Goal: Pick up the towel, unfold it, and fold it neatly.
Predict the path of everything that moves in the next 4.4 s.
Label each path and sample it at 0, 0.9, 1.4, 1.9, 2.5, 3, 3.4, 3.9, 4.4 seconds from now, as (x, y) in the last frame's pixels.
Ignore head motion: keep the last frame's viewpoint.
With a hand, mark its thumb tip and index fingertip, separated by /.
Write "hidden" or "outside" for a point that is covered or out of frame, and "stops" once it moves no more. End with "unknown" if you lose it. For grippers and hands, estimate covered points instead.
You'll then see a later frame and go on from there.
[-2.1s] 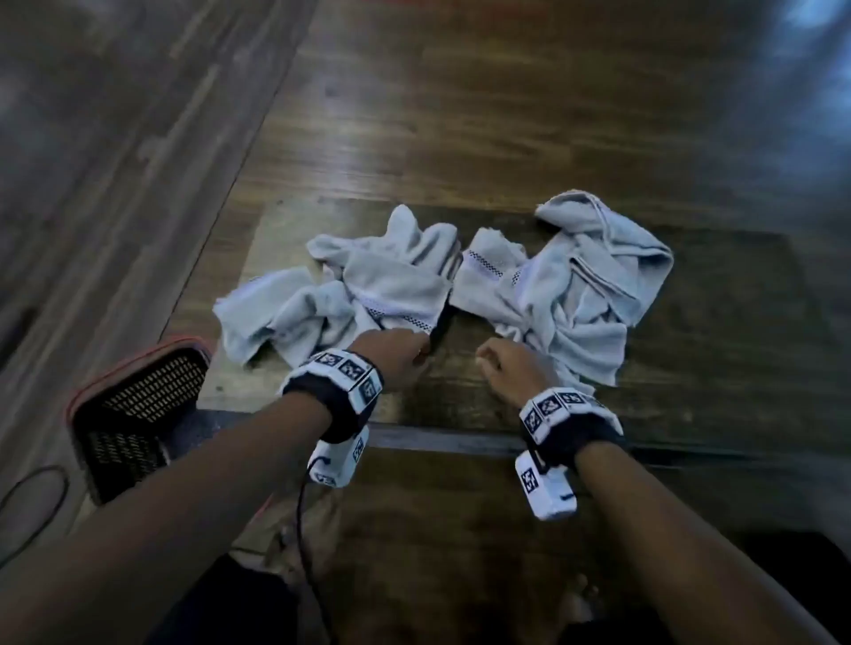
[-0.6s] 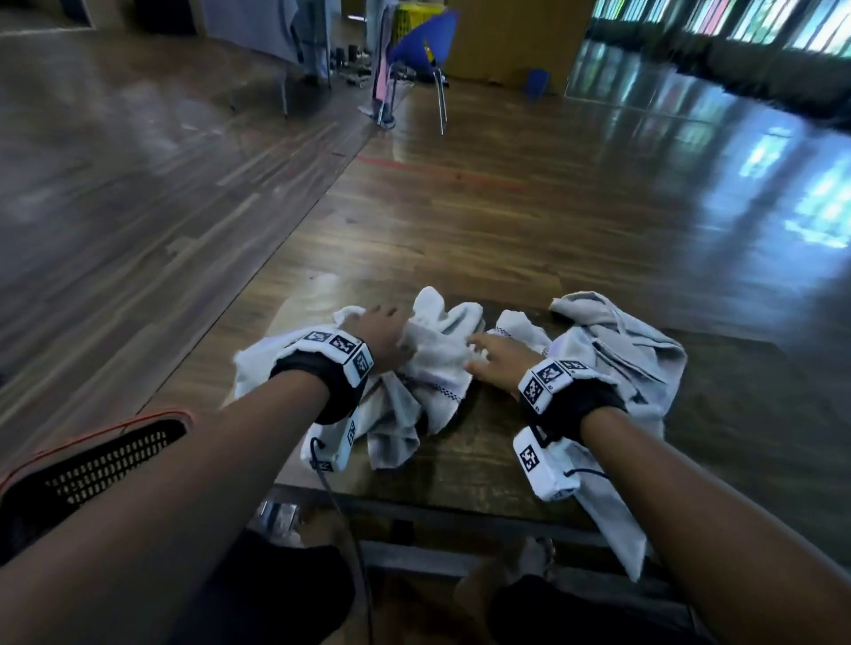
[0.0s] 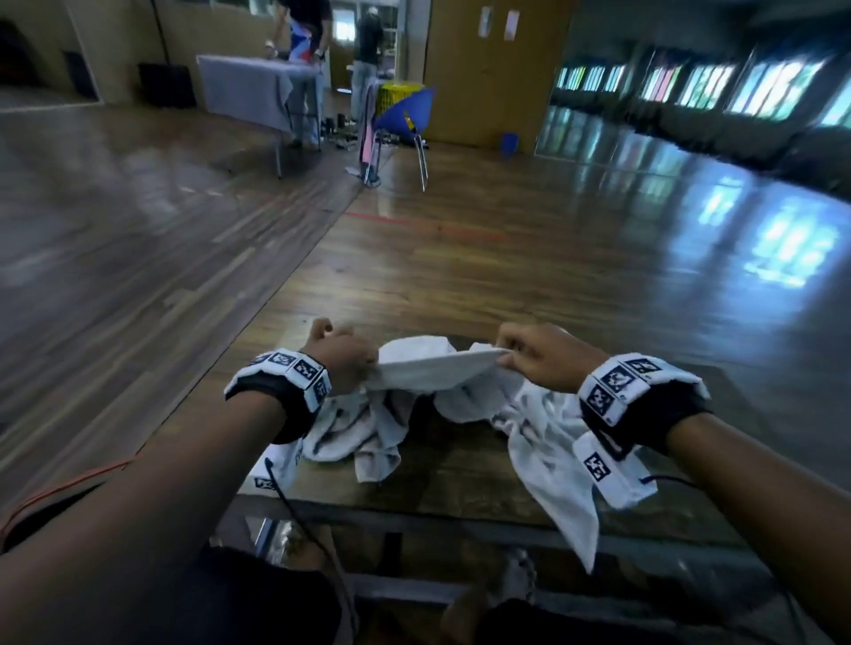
light grey towel with checkered stripe: (432, 372) (638, 321) (546, 315) (560, 229) (469, 482) (462, 473) (469, 489) (473, 486) (461, 496)

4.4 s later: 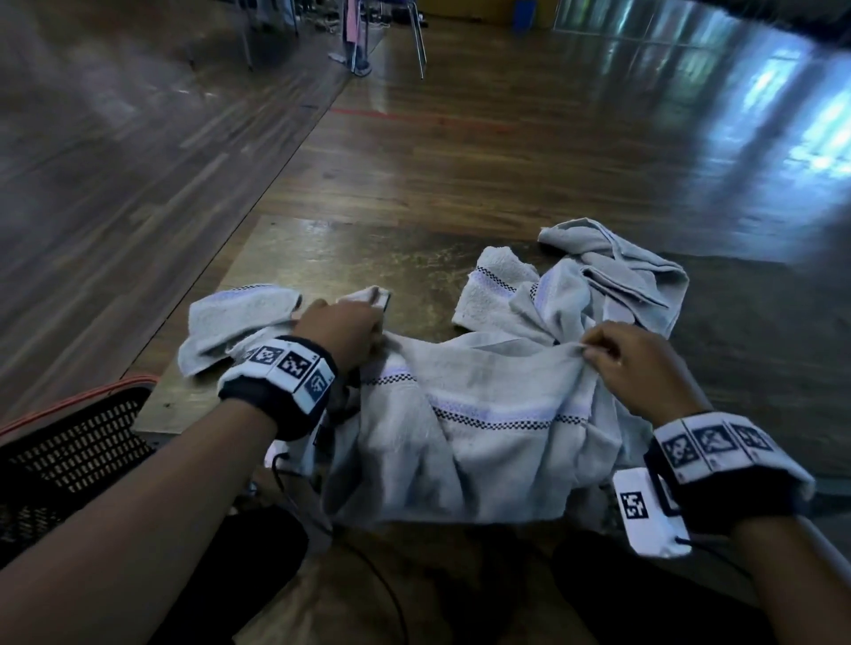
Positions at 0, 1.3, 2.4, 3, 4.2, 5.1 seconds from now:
light grey towel with checkered stripe: (472, 428) (459, 439) (430, 429) (434, 421) (423, 435) (422, 435)
left hand: (373, 328)/(383, 314) (333, 353)/(326, 354) (327, 333)/(314, 337) (312, 324)/(307, 329) (309, 338)/(314, 339) (304, 344)/(307, 343)
right hand: (586, 353)/(584, 351) (598, 404)/(605, 397) (532, 392)/(533, 383) (549, 315)/(552, 316) (535, 383)/(534, 367) (525, 357)/(527, 356)

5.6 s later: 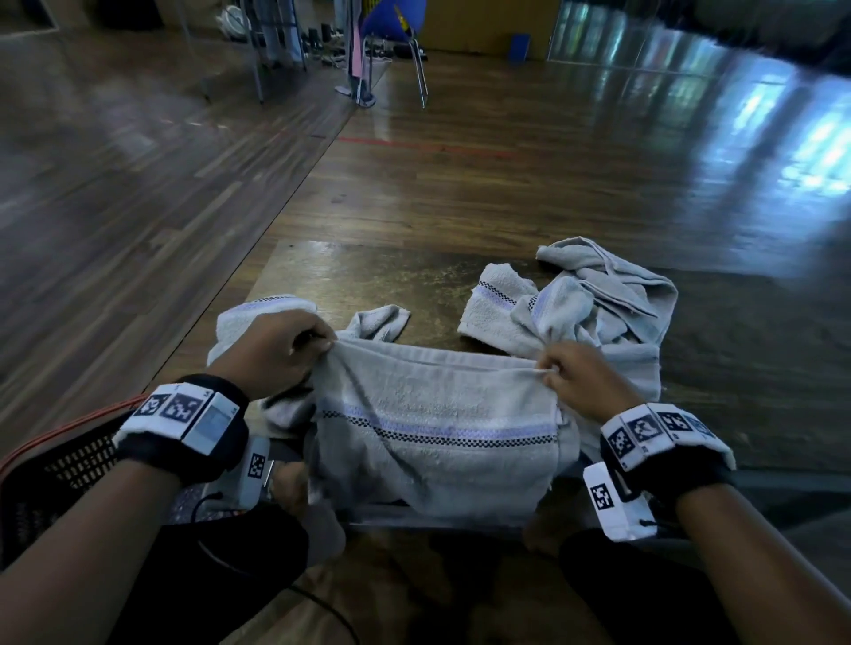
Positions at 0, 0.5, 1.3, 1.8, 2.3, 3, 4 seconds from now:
light grey towel with checkered stripe: (436, 428) (514, 506) (597, 312) (482, 441) (476, 418) (482, 408) (483, 385)
left hand: (322, 343)/(330, 342) (330, 414)/(338, 399) (246, 245)/(262, 253) (347, 413)/(352, 418) (374, 344)/(388, 342) (362, 331)/(374, 323) (364, 424)/(376, 415)
right hand: (542, 376)/(538, 378) (729, 454)/(726, 448) outside (624, 431)/(621, 432) (568, 369)/(569, 364) (614, 387)/(613, 372) (612, 447)/(604, 431)

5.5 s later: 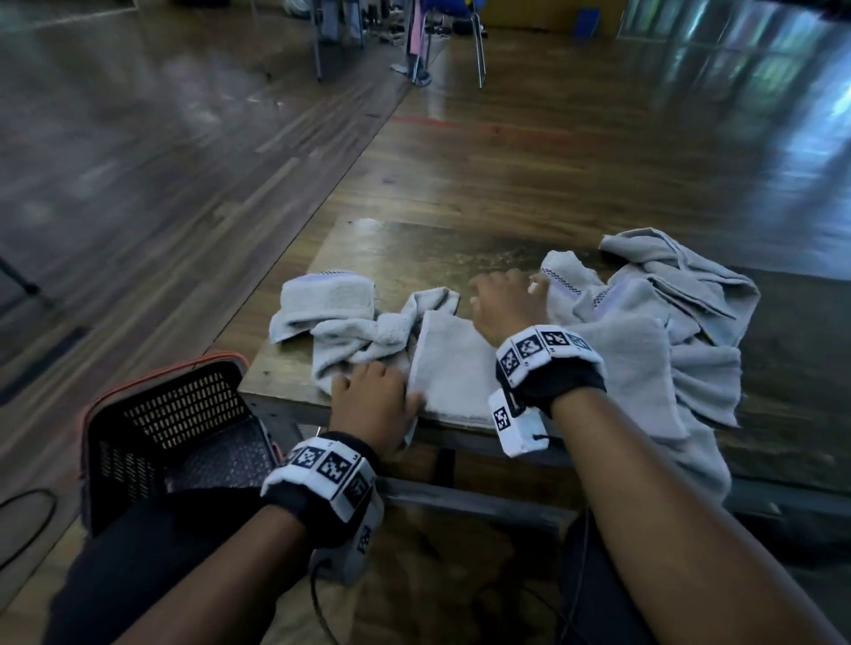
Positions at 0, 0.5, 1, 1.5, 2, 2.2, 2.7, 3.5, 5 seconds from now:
light grey towel with checkered stripe: (532, 375) (526, 361) (494, 359) (502, 369) (508, 367) (534, 386) (547, 383) (521, 387) (532, 407)
left hand: (419, 389)/(398, 388) (414, 367)/(395, 375) (457, 374)/(458, 352) (549, 442)/(540, 431) (541, 426)/(562, 424) (529, 348)/(530, 308) (566, 356)/(543, 333) (479, 345)/(459, 341) (495, 394)/(487, 391)
right hand: (482, 298)/(476, 286) (439, 290)/(430, 287) (520, 283)/(514, 299) (561, 341)/(562, 338) (561, 359)/(567, 345) (581, 354)/(581, 334) (593, 428)/(586, 386) (571, 340)/(573, 331) (571, 397)/(574, 400)

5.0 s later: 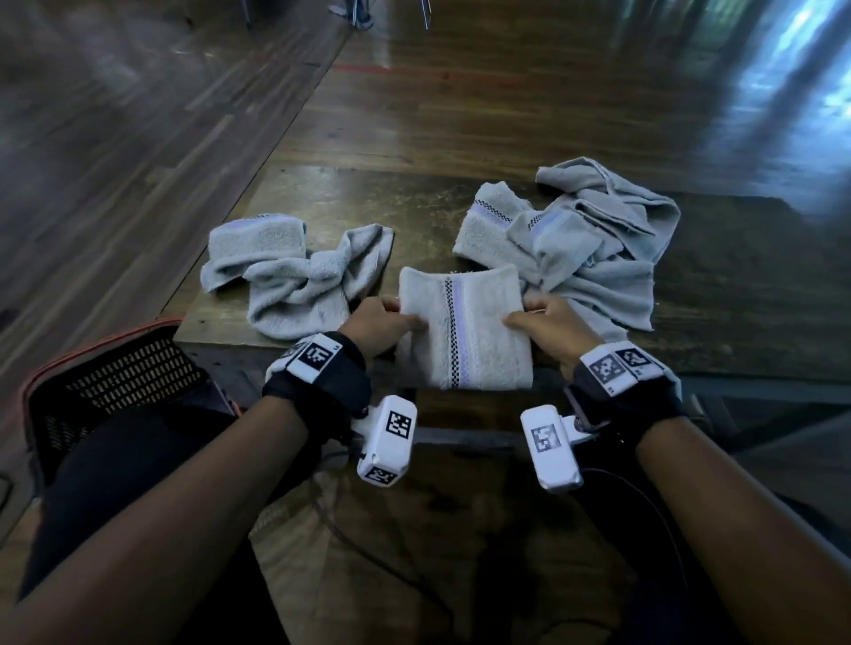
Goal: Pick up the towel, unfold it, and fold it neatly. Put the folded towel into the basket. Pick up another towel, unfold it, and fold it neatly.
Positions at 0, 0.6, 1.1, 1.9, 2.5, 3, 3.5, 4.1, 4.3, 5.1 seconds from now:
light grey towel with checkered stripe: (464, 328) (489, 443) hidden (179, 454) (181, 424) (181, 423) (166, 435) stops
light grey towel with checkered stripe: (295, 273) (295, 273) (295, 273) (295, 273) (295, 273) (295, 273) (295, 273) (295, 273) (295, 273) (314, 306)
left hand: (428, 320)/(422, 318) (401, 451)/(405, 428) unknown
right hand: (500, 316)/(504, 320) (576, 438)/(563, 407) unknown

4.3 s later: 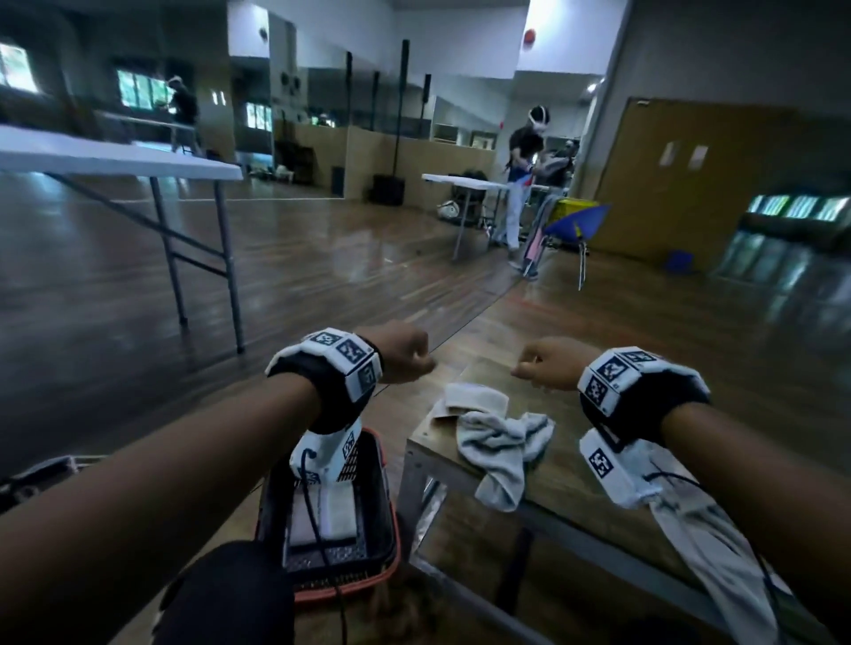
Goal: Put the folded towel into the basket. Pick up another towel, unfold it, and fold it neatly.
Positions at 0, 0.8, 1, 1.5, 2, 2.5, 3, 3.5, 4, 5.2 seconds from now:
light grey towel with checkered stripe: (495, 439) (492, 473) (491, 466) (541, 405) (631, 319) (661, 300) (582, 374) (536, 471) (541, 470) (541, 465)
left hand: (435, 359)/(421, 357) (466, 402)/(462, 397) (472, 398)/(475, 387) (495, 306)/(496, 311) (576, 132)/(564, 145) (618, 70)/(604, 79) (560, 202)/(552, 207) (466, 456)/(464, 453) (472, 440)/(475, 440) (464, 454)/(469, 454)
right hand: (510, 367)/(527, 379) (482, 417)/(483, 403) (504, 394)/(503, 399) (657, 319)/(650, 320) outside outside (783, 253)/(788, 247) (634, 527)/(626, 522) (639, 521)/(632, 513) (628, 541)/(623, 526)

